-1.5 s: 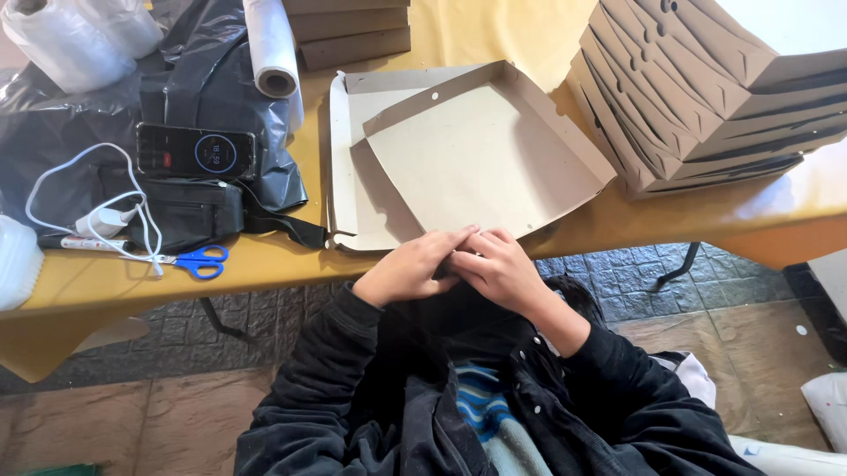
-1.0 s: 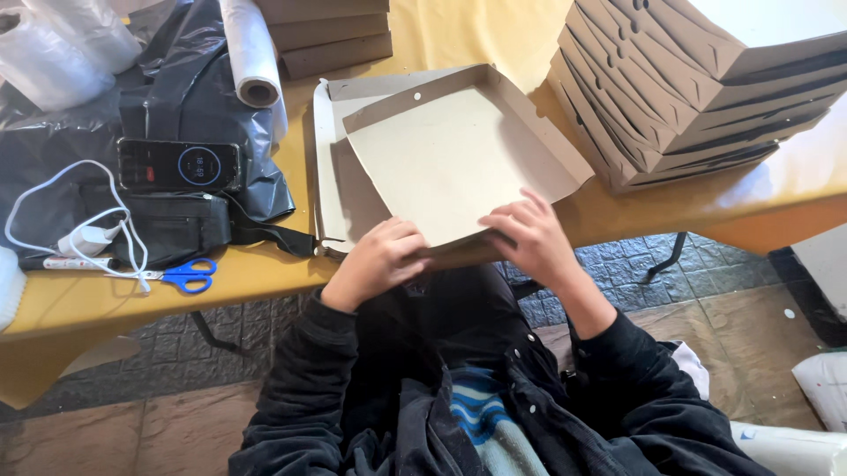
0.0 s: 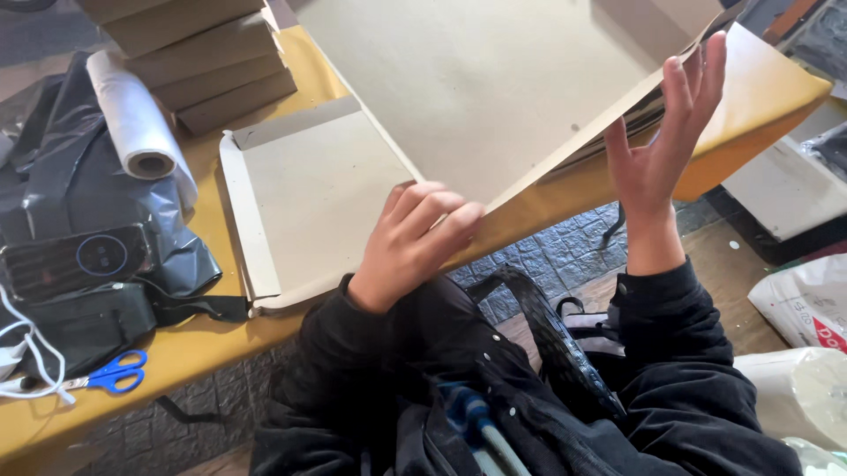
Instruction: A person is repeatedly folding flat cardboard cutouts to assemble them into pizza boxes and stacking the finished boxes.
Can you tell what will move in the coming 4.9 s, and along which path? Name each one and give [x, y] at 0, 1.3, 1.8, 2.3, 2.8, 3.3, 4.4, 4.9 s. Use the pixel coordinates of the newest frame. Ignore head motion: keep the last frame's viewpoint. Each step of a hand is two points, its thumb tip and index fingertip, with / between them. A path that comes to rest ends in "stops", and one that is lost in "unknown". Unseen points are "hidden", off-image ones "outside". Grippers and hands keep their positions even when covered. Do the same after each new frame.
brown cardboard pizza box: [510, 73] outside outside [617, 6] stops
brown cardboard pizza box: [318, 205] [318, 205] [318, 205] [318, 205] [318, 205] [335, 194] [336, 187] [328, 190]
left hand: [471, 217]/[477, 213] [616, 28]/[617, 4] [603, 21]/outside [538, 91]/[541, 31] [432, 230]/[433, 209] [371, 275]/[370, 262] [349, 250]/[351, 246] [354, 251]/[357, 248]
right hand: [609, 116]/[670, 61] [686, 1]/outside [664, 30]/outside [643, 58]/[664, 22] [522, 145]/[519, 120] [467, 230]/[461, 216] [459, 193]/[463, 186] [445, 205]/[443, 203]

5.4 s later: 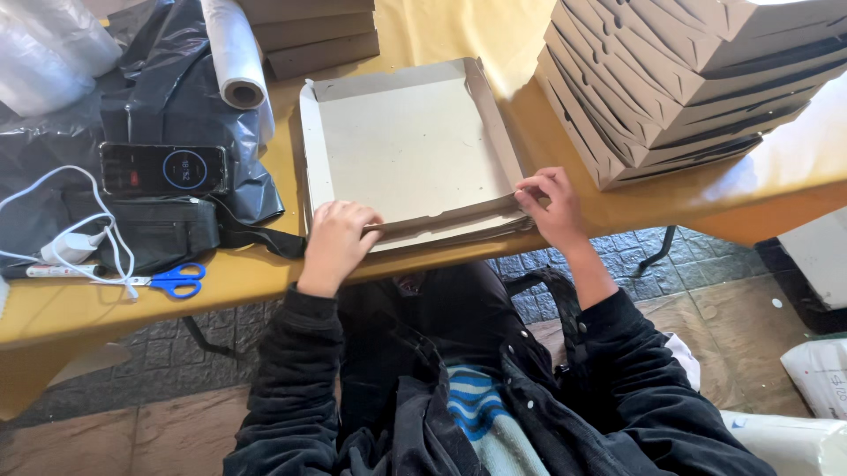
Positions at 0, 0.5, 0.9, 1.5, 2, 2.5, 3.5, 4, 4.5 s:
brown cardboard pizza box: [404, 152] [411, 156] [415, 155] [431, 132] [431, 131] [433, 125] [418, 153] [395, 168] [398, 164]
left hand: [378, 233]/[379, 226] [348, 237]/[355, 237] [430, 266]/[431, 266] [490, 231]/[496, 216] [475, 235]/[485, 207] [462, 225]/[488, 202] [353, 235]/[358, 234] [403, 280]/[414, 277] [414, 267]/[414, 264]
right hand: [518, 191]/[519, 184] [529, 186]/[530, 177] [527, 190]/[535, 166] [502, 226]/[499, 210] [488, 238]/[484, 226] [478, 218]/[476, 212] [512, 211]/[512, 204] [470, 229]/[454, 214] [420, 284]/[417, 283]

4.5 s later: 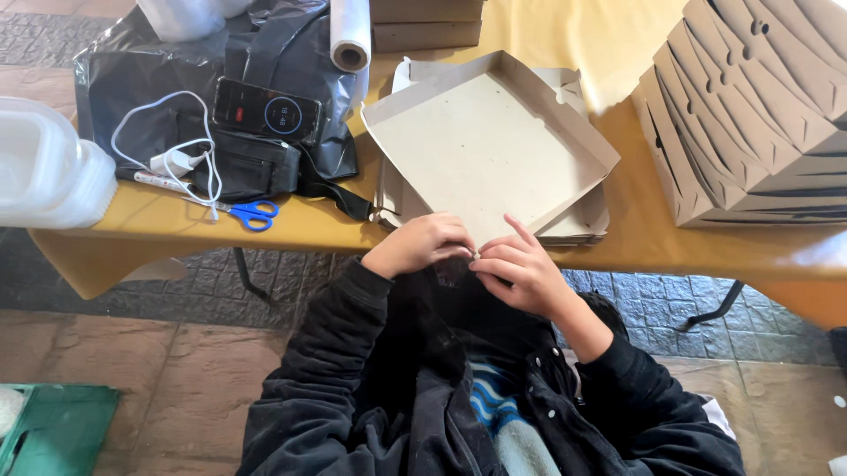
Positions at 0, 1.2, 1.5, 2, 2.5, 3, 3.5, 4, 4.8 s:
brown cardboard pizza box: [487, 148] [481, 156] [495, 152] [517, 162] [524, 156] [526, 154] [527, 154] [482, 136] [663, 56]
left hand: [471, 254]/[471, 251] [394, 210]/[399, 203] [392, 209]/[396, 211] [464, 271]/[475, 261] [469, 262]/[495, 243] [470, 270]/[500, 232] [484, 263]/[495, 223] [419, 217]/[411, 205] [518, 183]/[517, 186]
right hand: [475, 271]/[473, 269] [490, 264]/[494, 254] [556, 248]/[560, 238] [542, 243]/[538, 218] [485, 265]/[483, 260] [479, 254]/[477, 248] [480, 247]/[476, 239] [567, 208]/[587, 178] [786, 176]/[834, 164]

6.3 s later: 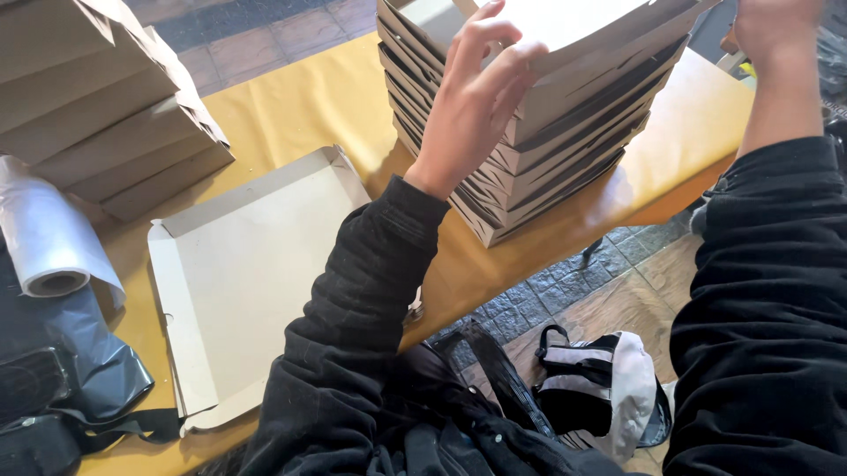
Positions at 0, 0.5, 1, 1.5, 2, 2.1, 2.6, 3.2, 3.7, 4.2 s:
brown cardboard pizza box: [576, 20] [559, 40] [548, 58] [489, 229] stops
brown cardboard pizza box: [251, 278] [251, 278] [251, 278] [251, 278] [251, 278] [251, 278] [251, 278] [251, 278] [278, 300] [273, 297]
left hand: [530, 70]/[542, 53] [537, 98]/[534, 85] [474, 188]/[474, 162] [381, 335]/[381, 312] [313, 377]/[308, 356] [300, 380]/[292, 360] [279, 397]/[280, 384] [275, 398]/[277, 387] [287, 394]/[281, 380] [297, 383]/[289, 375]

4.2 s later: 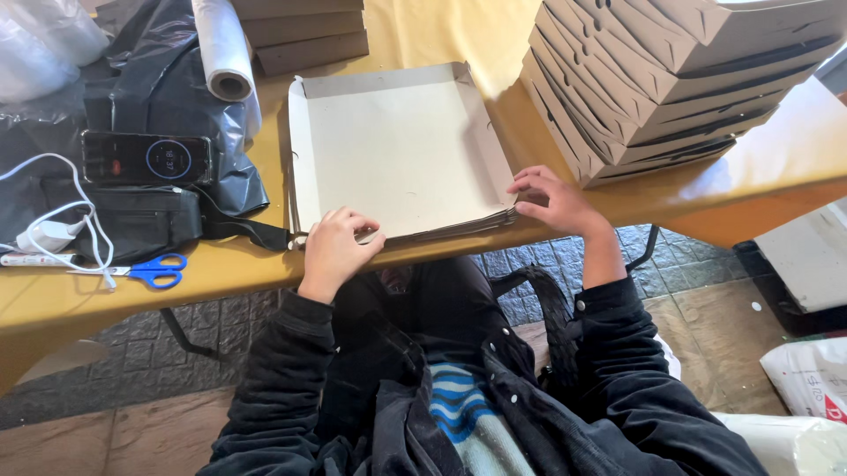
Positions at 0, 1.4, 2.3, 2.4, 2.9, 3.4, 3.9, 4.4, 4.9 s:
brown cardboard pizza box: [394, 152] [390, 152] [390, 153] [389, 153] [391, 153] [412, 158] [430, 167] [424, 153] [413, 158]
left hand: [386, 237]/[377, 232] [395, 230]/[389, 222] [394, 224]/[391, 225] [395, 224]/[391, 224] [397, 226]/[394, 226] [405, 244]/[404, 238] [396, 270]/[403, 275] [409, 256]/[422, 255] [401, 251]/[417, 228]
right hand: [515, 207]/[511, 191] [492, 195]/[494, 187] [506, 175]/[513, 158] [508, 174]/[516, 164] [510, 173]/[517, 177] [522, 168]/[539, 164] [566, 153]/[573, 162] [509, 170]/[538, 135] [429, 254]/[422, 244]

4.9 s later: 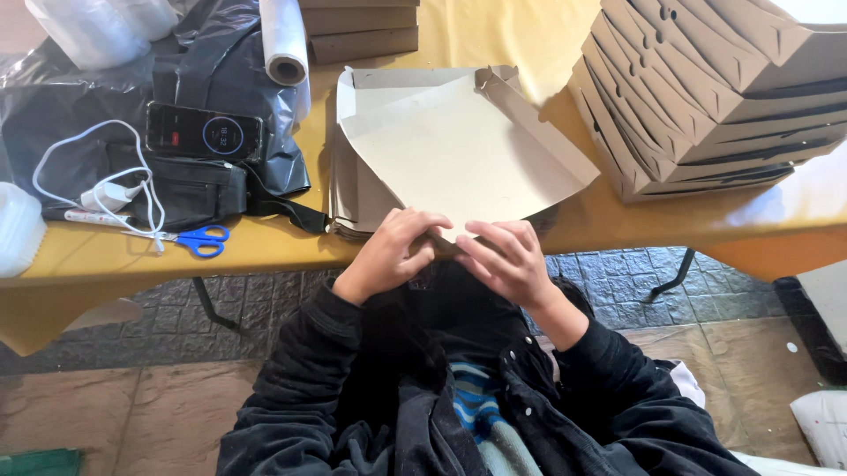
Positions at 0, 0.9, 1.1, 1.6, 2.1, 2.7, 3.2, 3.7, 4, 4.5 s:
brown cardboard pizza box: [457, 156] [479, 170] [481, 169] [478, 178] [483, 156] [461, 169] [462, 160] stops
left hand: [434, 247]/[453, 226] [432, 277]/[462, 244] [430, 268]/[462, 236] [404, 241]/[413, 226] [371, 223]/[371, 225] [423, 279]/[439, 274] [427, 258]/[430, 238] [439, 264]/[430, 252] [431, 267]/[428, 258] [445, 262]/[441, 254]
right hand: [461, 253]/[456, 242] [442, 266]/[439, 253] [447, 263]/[445, 249] [460, 280]/[463, 244] [555, 245]/[558, 234] [545, 222]/[538, 204] [450, 271]/[438, 260] stops

